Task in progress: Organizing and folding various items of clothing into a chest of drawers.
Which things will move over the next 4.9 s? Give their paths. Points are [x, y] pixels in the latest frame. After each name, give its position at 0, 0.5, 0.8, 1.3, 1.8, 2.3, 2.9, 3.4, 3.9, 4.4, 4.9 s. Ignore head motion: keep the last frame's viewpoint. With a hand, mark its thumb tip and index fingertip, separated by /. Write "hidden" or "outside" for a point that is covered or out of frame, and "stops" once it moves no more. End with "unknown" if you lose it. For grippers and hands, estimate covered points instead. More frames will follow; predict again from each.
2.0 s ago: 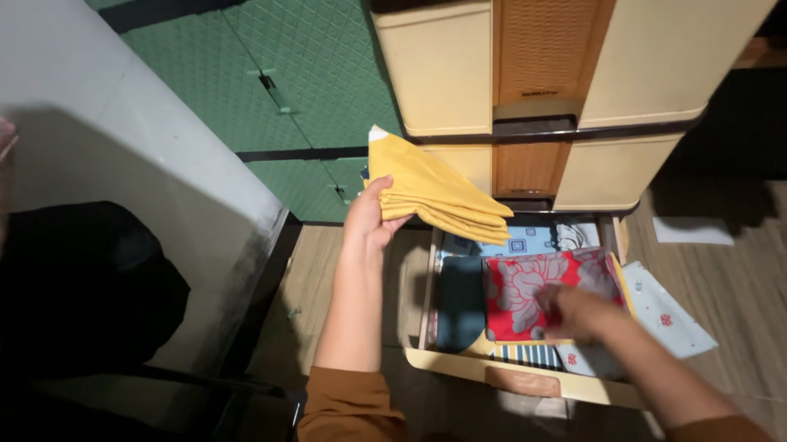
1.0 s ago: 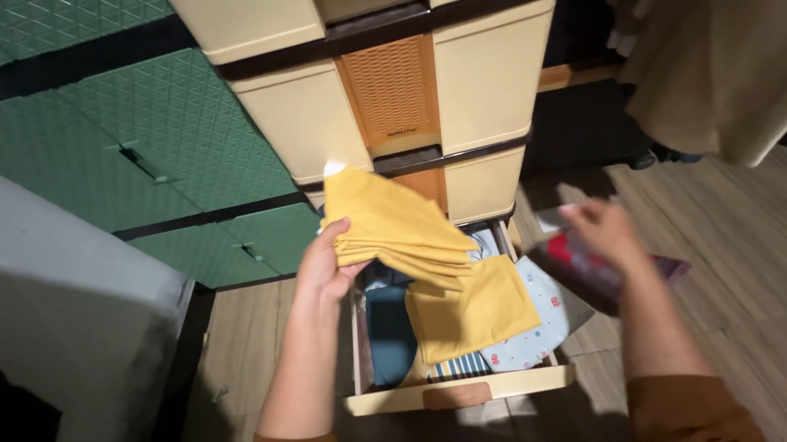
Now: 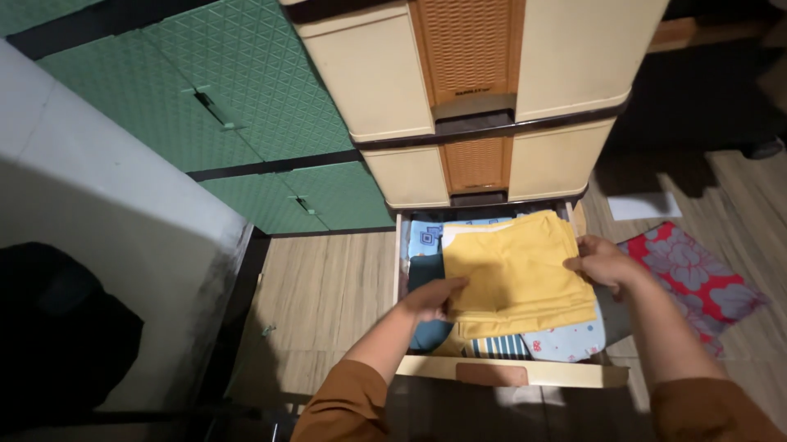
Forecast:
stack of folded yellow cloths: [516, 270] [510, 279] [512, 281] [515, 275] [461, 306] [453, 306] [455, 291] [459, 296] stops
pale blue cloth with small prints: [568, 339] [568, 339] [568, 339] [568, 339] [568, 339] [568, 339] [568, 339] [543, 285] [551, 225] [457, 219] [457, 220]
left hand: [465, 280]/[469, 292] [454, 288]/[463, 295] [459, 291]/[466, 299] [465, 271]/[478, 279] [416, 300]/[419, 307] [420, 286]/[408, 277] [442, 287]/[418, 252] [445, 283]/[423, 253] [449, 283]/[430, 255] [393, 219]/[444, 230] [427, 226]/[434, 232]
right hand: [565, 264]/[566, 252] [562, 271]/[564, 256] [560, 275]/[564, 259] [567, 272]/[571, 281] [512, 313]/[506, 307] [477, 286]/[497, 254] [470, 329]/[457, 267] [560, 276]/[585, 266] [574, 239]/[578, 235] [515, 226]/[511, 225] [510, 227]/[507, 209]

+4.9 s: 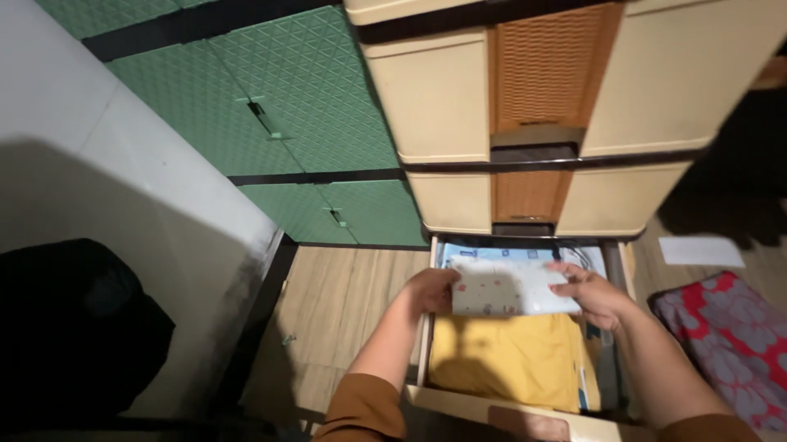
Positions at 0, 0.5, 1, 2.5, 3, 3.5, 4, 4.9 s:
pale blue cloth with small prints: [510, 287] [500, 265] [492, 270] [473, 252] stops
left hand: [459, 272]/[466, 278] [466, 272]/[466, 260] [476, 283]/[468, 281] [493, 310]/[486, 283] [495, 308]/[487, 282] [460, 289]/[451, 286] [463, 310]/[460, 288] [472, 320]/[454, 284]
right hand: [553, 287]/[548, 265] [540, 280]/[540, 260] [523, 293]/[525, 274] [585, 282]/[593, 277] [599, 304]/[615, 301] [476, 355]/[469, 293] [479, 358]/[474, 301] [466, 357]/[472, 298]

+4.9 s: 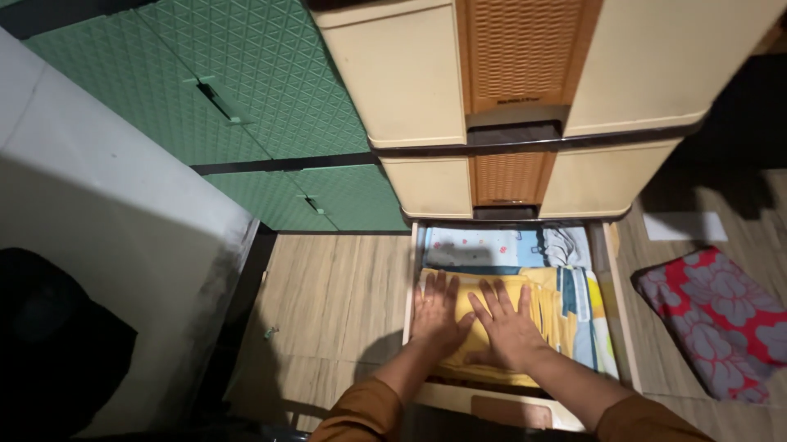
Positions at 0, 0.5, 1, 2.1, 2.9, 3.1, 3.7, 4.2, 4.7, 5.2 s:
white cloth with black pattern: [566, 247] [566, 247] [566, 247] [566, 247] [566, 247] [566, 247] [578, 234] [543, 229] [545, 232] [555, 232]
left hand: [474, 316]/[453, 276] [477, 318]/[455, 277] [477, 317]/[455, 277] [477, 318]/[453, 281] [488, 305]/[475, 268] [515, 304]/[501, 267] [520, 300]/[505, 270] [527, 303]/[511, 272] stops
right hand: [469, 359]/[475, 293] [471, 326]/[485, 275] [479, 320]/[495, 276] [501, 325]/[554, 311] [511, 317]/[548, 315] [516, 318]/[548, 330] [541, 246]/[587, 236] [534, 257]/[538, 245] [536, 256]/[545, 238] [557, 235]/[571, 229]

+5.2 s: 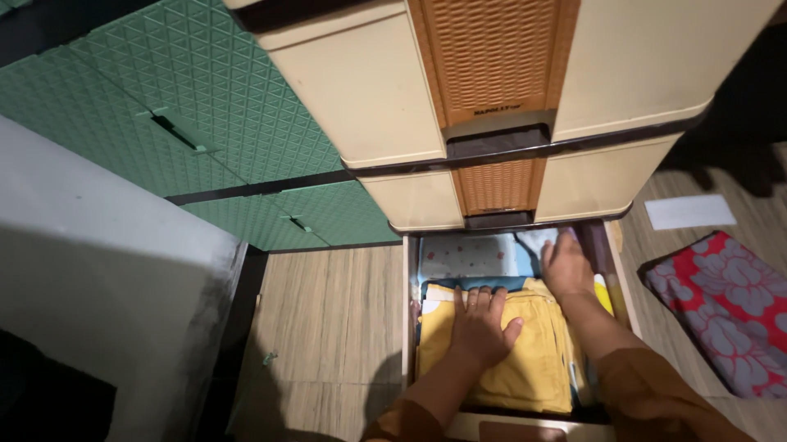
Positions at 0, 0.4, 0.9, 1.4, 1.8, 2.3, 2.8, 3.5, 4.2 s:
cream plastic drawer: [514, 351] [514, 351] [514, 351] [514, 351] [514, 351] [514, 351] [495, 344] [512, 334] [512, 355]
white cloth with black pattern: [541, 244] [562, 243] [558, 243] [544, 258] stops
left hand: [520, 321]/[500, 288] [521, 322]/[501, 289] [519, 321]/[500, 288] [478, 314]/[458, 277] [472, 323]/[447, 281] [469, 321]/[446, 280] [459, 418]/[454, 361] [457, 397]/[469, 338] [472, 343]/[445, 291]
right hand: [547, 242]/[562, 234] [555, 248]/[565, 234] [551, 256]/[559, 244] [492, 327]/[491, 277] [499, 397]/[484, 312] [498, 388]/[483, 311] [512, 422]/[491, 357] [536, 420]/[492, 361] [488, 384]/[497, 315]

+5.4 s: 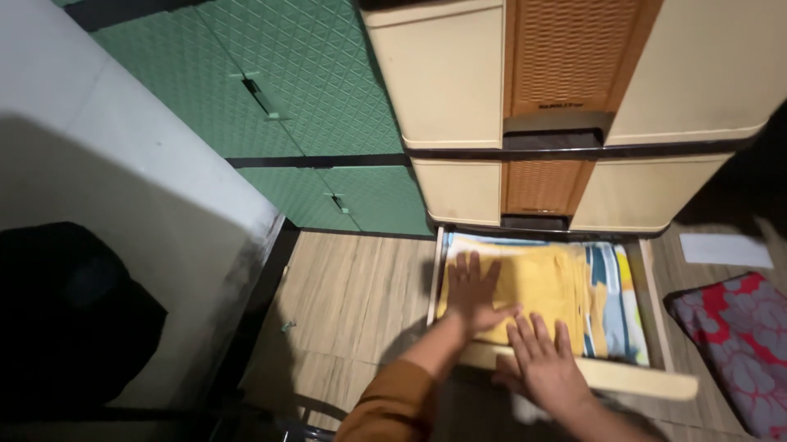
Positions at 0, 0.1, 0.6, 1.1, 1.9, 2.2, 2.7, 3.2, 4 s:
cream plastic drawer: [536, 319] [533, 312] [529, 316] [530, 307] [539, 302] [540, 293] [530, 300] [534, 303] [539, 308]
left hand: [518, 308]/[493, 258] [519, 298]/[494, 252] [517, 295]/[492, 249] [517, 293]/[493, 248] [522, 282]/[493, 243] [507, 297]/[486, 266] [500, 342]/[492, 294] [502, 332]/[495, 282] [511, 320]/[498, 279]
right hand: [500, 379]/[508, 322] [496, 367]/[508, 311] [511, 297]/[534, 256] [497, 332]/[526, 291] [492, 327]/[515, 287] [508, 329]/[527, 291] [528, 326]/[540, 291] [536, 314]/[547, 291] [538, 311]/[547, 289]

